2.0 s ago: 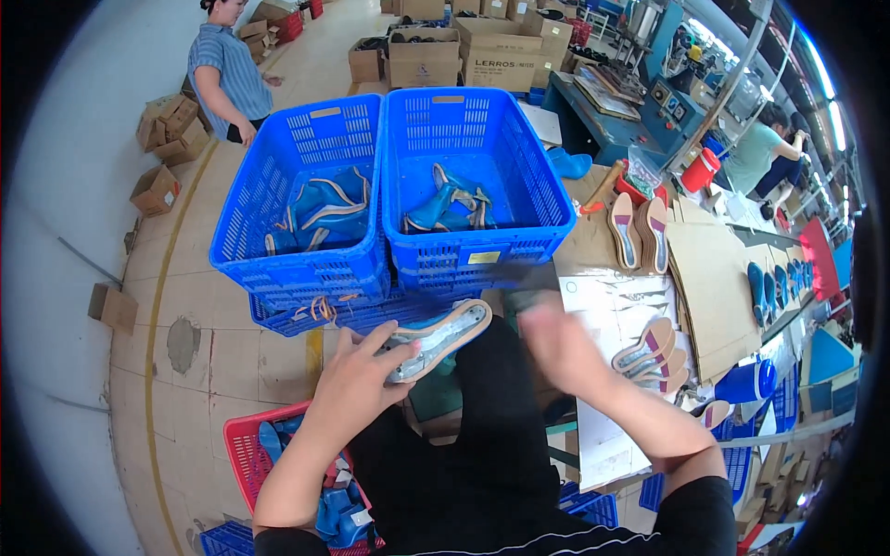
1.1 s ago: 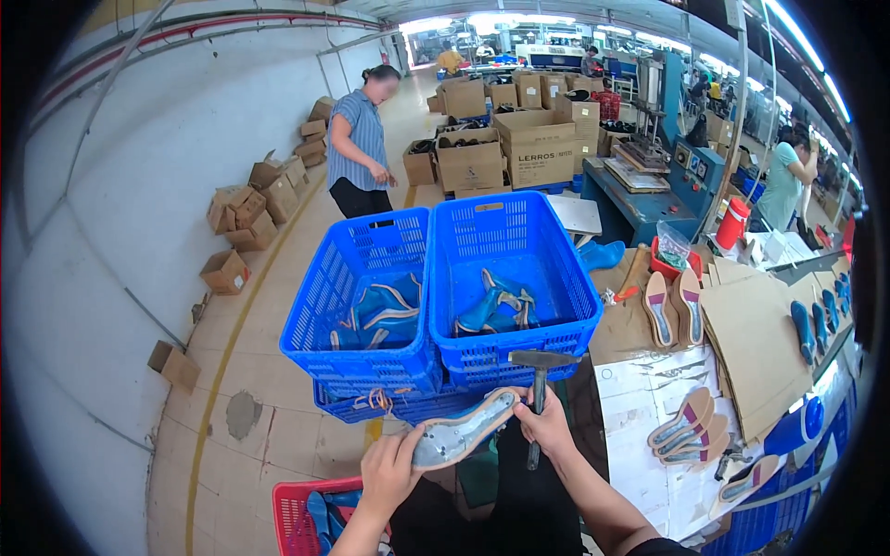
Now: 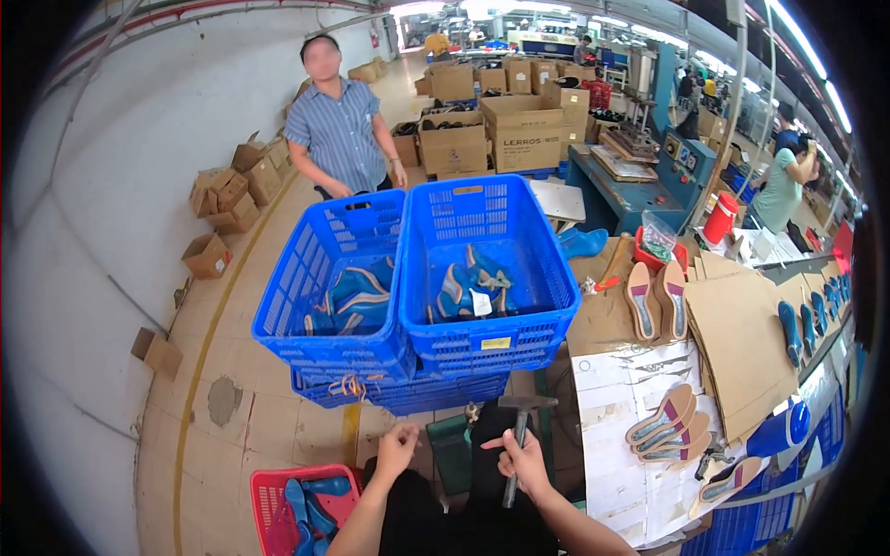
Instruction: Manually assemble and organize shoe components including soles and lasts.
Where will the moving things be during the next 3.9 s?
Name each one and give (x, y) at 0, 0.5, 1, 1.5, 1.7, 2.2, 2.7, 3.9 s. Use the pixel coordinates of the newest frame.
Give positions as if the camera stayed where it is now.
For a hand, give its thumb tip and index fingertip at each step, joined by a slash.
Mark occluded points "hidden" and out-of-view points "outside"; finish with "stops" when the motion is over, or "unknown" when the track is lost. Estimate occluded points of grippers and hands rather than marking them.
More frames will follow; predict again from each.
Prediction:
hammer: (520, 430) (499, 440) (526, 473) (604, 514) (592, 524) hidden hidden hidden
left hand: (417, 429)/(418, 429) (432, 471)/(427, 468) (431, 466)/(427, 464) (417, 456)/(414, 454) (368, 470)/(355, 468) (375, 492)/(377, 497) (352, 502)/(337, 503) (266, 520)/(270, 500)
right hand: (509, 430)/(508, 439) (514, 420)/(511, 432) (553, 435)/(543, 447) (612, 500)/(621, 500) (621, 497)/(635, 493) (470, 401)/(475, 375) (486, 371)/(495, 348) (478, 378)/(485, 361)

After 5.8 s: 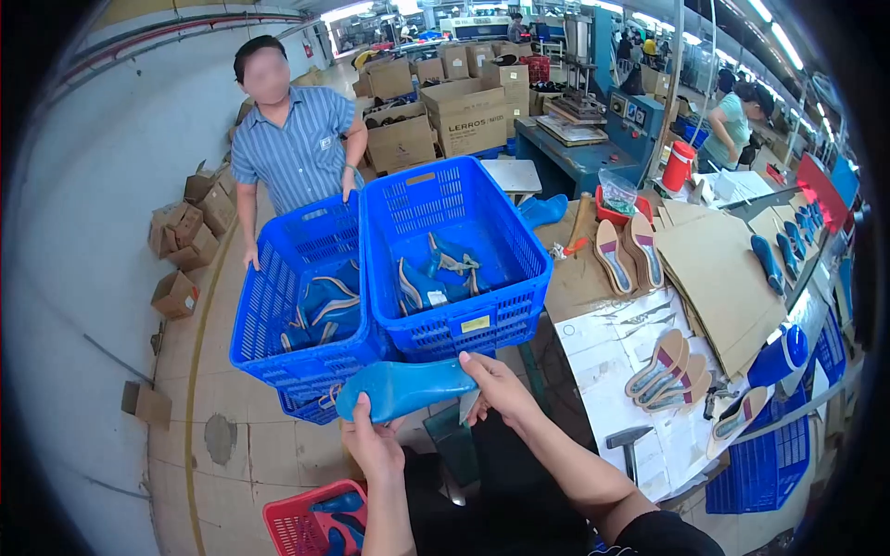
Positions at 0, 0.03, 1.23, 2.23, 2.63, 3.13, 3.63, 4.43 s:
blue shoe last with white tag: (409, 388) (409, 388) (411, 384) (420, 380) (411, 387) (421, 389) (421, 383) (363, 540)
tan insole with grey underside: (655, 364) (655, 364) (655, 364) (655, 364) (655, 364) (657, 362) (505, 353) (469, 376)
left hand: (357, 394)/(361, 383) (356, 394)/(360, 384) (362, 390)/(368, 384) (374, 380)/(378, 377) (359, 400)/(365, 386) (373, 405)/(375, 393) (440, 387)/(438, 382) (353, 534)/(358, 536)
right hand: (463, 354)/(453, 374) (463, 353)/(453, 373) (468, 352)/(460, 377) (475, 347)/(460, 370) (570, 375)/(586, 351) (633, 400)/(629, 373) (621, 361)/(583, 338) (538, 387)/(515, 379)

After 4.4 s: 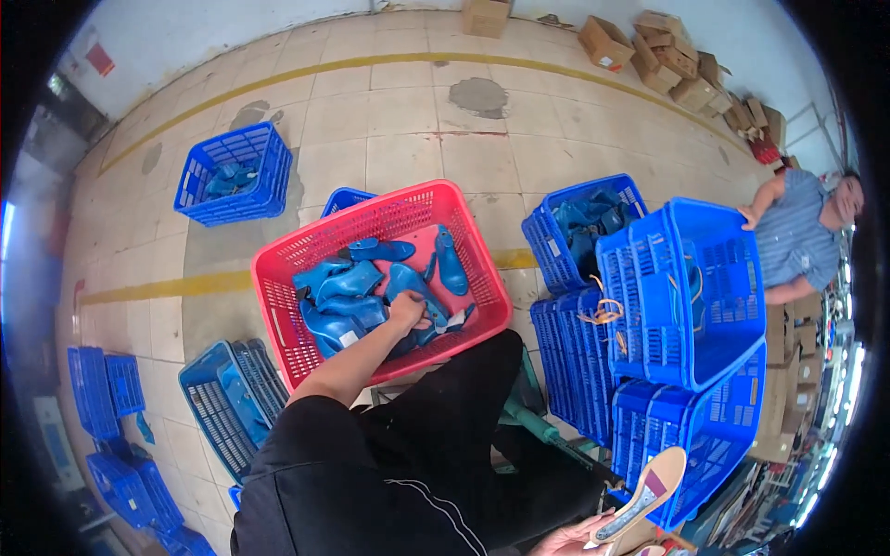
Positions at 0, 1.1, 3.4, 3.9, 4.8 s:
blue shoe last with white tag: (414, 295) (428, 312) hidden hidden hidden
tan insole with grey underside: (640, 500) (591, 450) (572, 426) (571, 455) (693, 456)
blue shoe last with metal hinge: hidden hidden (339, 272) (331, 280) (476, 383)
left hand: (430, 295)/(421, 293) (378, 284)/(368, 275) (349, 210)/(347, 201) (347, 296)/(344, 276) (423, 325)/(439, 301)
right hand: (605, 543)/(612, 519) (526, 481)/(558, 456) (523, 467)/(545, 444) (508, 493)/(546, 468) (601, 459)/(618, 427)

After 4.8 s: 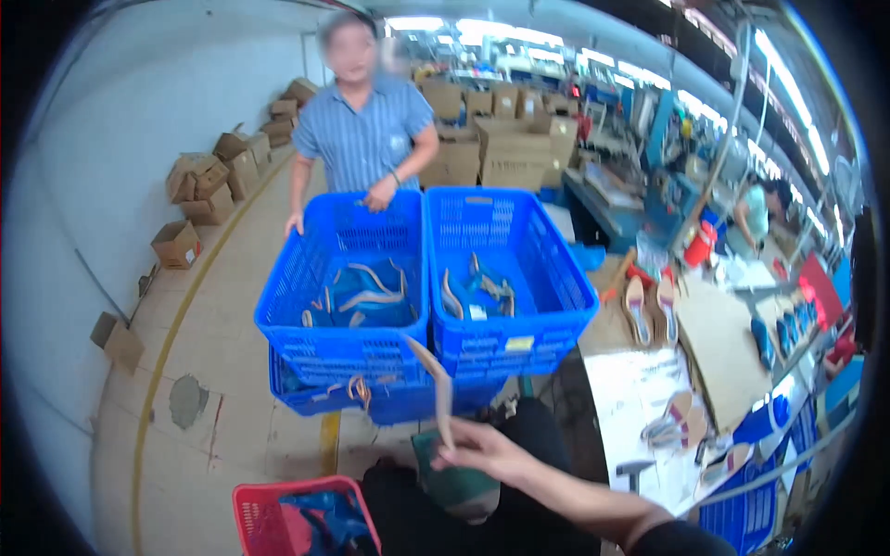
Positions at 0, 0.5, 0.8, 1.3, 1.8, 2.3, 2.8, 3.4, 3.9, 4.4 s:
tan insole with grey underside: (439, 386) (598, 360) (652, 399) (530, 375) (562, 347) (562, 354) (482, 391) (481, 404) (497, 402) (494, 409)
blue shoe last with metal hinge: (395, 525) (481, 414) (507, 394) (497, 398) (528, 388) (482, 390) (479, 413) (477, 388) (495, 384) (490, 392)
left hand: (353, 546)/(335, 528) (480, 450)/(460, 415) (507, 424)/(488, 390) (510, 412)/(499, 378) (534, 402)/(533, 395) (539, 399)/(525, 355) (448, 382)/(430, 361) (463, 403)/(448, 367) (489, 429)/(493, 385) (482, 434)/(485, 388)
right hand: (445, 463)/(430, 431) (598, 433)/(604, 390) (638, 457)/(649, 422) (575, 416)/(581, 372) (590, 404)/(601, 367) (594, 406)/(601, 371) (547, 401)/(527, 368) (540, 410)/(528, 371) (508, 321)/(522, 309) (492, 318)/(499, 321)

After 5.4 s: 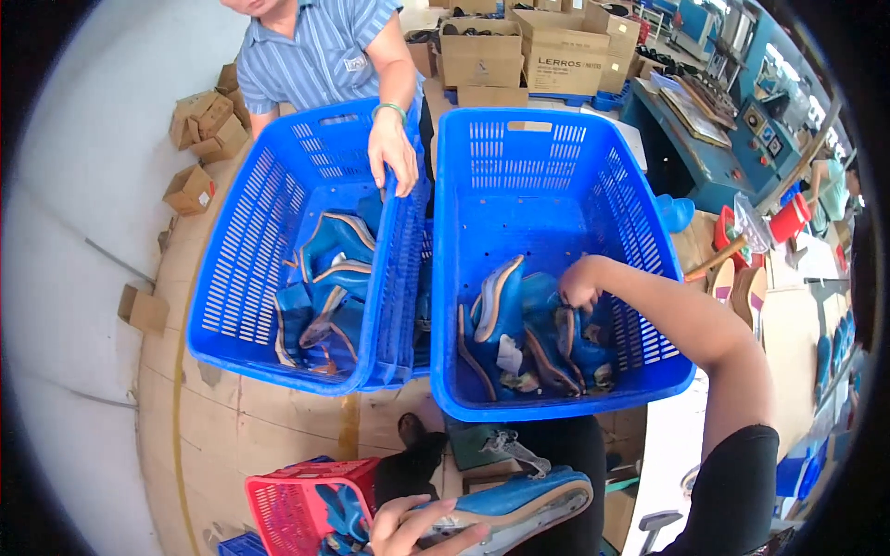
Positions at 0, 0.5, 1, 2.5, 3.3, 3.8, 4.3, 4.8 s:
blue shoe last with insole and white label: (498, 303) (504, 349) hidden hidden hidden hidden hidden hidden
blue crate with yellow label: (553, 267) (554, 260) (546, 244) stops
blue crate with orange string: (309, 247) (309, 247) (307, 273) (306, 267) (311, 261) (308, 274) stops
blue shoe last with insole: hidden hidden (331, 328) (514, 131) (503, 243) stops
blue shoe last with insole: hidden hidden hidden (276, 322) (331, 307) (301, 261) (534, 162) (510, 192)
left hand: outside/(485, 526) outside/(489, 525) (255, 384)/(237, 380) (347, 374)/(305, 360) (370, 387)/(328, 371) (366, 386)/(323, 370) (300, 386)/(286, 392) (342, 390)/(346, 369)
right hand: (582, 306)/(573, 303) (500, 316)/(511, 296) (360, 362)/(373, 338) (554, 119)/(574, 94) (346, 338)/(313, 331) (325, 286)/(311, 263) (537, 163)/(529, 140) (317, 314)/(308, 272)

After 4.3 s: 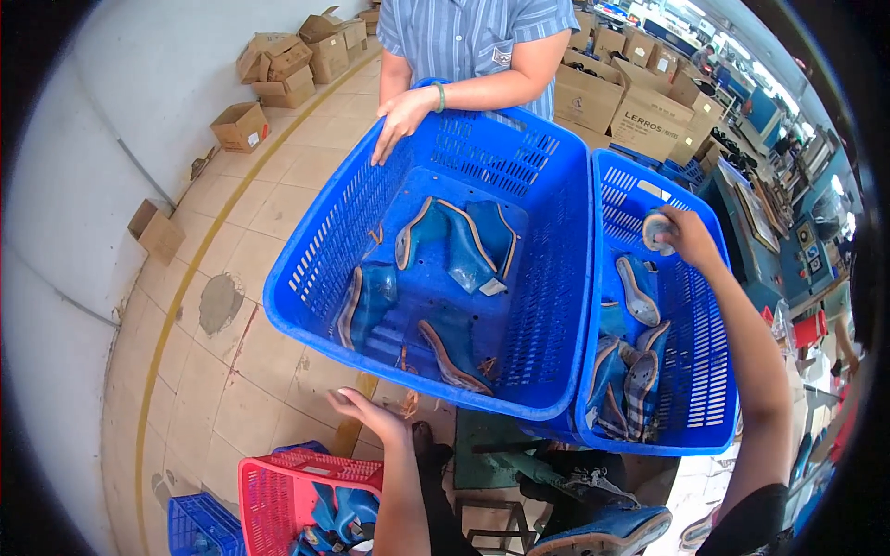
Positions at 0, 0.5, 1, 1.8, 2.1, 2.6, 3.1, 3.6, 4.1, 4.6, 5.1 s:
blue shoe last with insole: (659, 234) (630, 252) (630, 252) (630, 252) (630, 252) (630, 252) hidden hidden hidden hidden hidden
blue shoe last with insole: (366, 303) (366, 303) (416, 317) (636, 282) (636, 282) (636, 282) (636, 282) (636, 282) hidden hidden hidden
blue shoe last with insole: (456, 347) (456, 347) (456, 347) (456, 347) (458, 348) (640, 169) (619, 252) (619, 252) (619, 252) (619, 252) hidden
pair of blue shoe lasts with insoles: (445, 242) (445, 242) (445, 242) (445, 242) (445, 242) (445, 242) (445, 242) (447, 261) (463, 245) (672, 201) (635, 296)
left hand: (358, 389)/(330, 388) (384, 395)/(392, 374) (393, 381)/(395, 375) (389, 381)/(383, 376) (393, 375)/(392, 371) (377, 378)/(389, 380) (381, 380)/(393, 374) (376, 380)/(387, 374) (376, 380)/(375, 366) (399, 387)/(393, 377) (403, 395)/(403, 397)
right hand: (657, 234)/(656, 211) (385, 311)/(384, 261) (452, 326)/(433, 289) (421, 351)/(428, 313) (433, 338)/(434, 295) (616, 167)/(630, 139) (413, 255)/(453, 216) (431, 273)/(471, 252) (452, 232)/(479, 227) (687, 174)/(684, 193) (708, 310)/(699, 305)

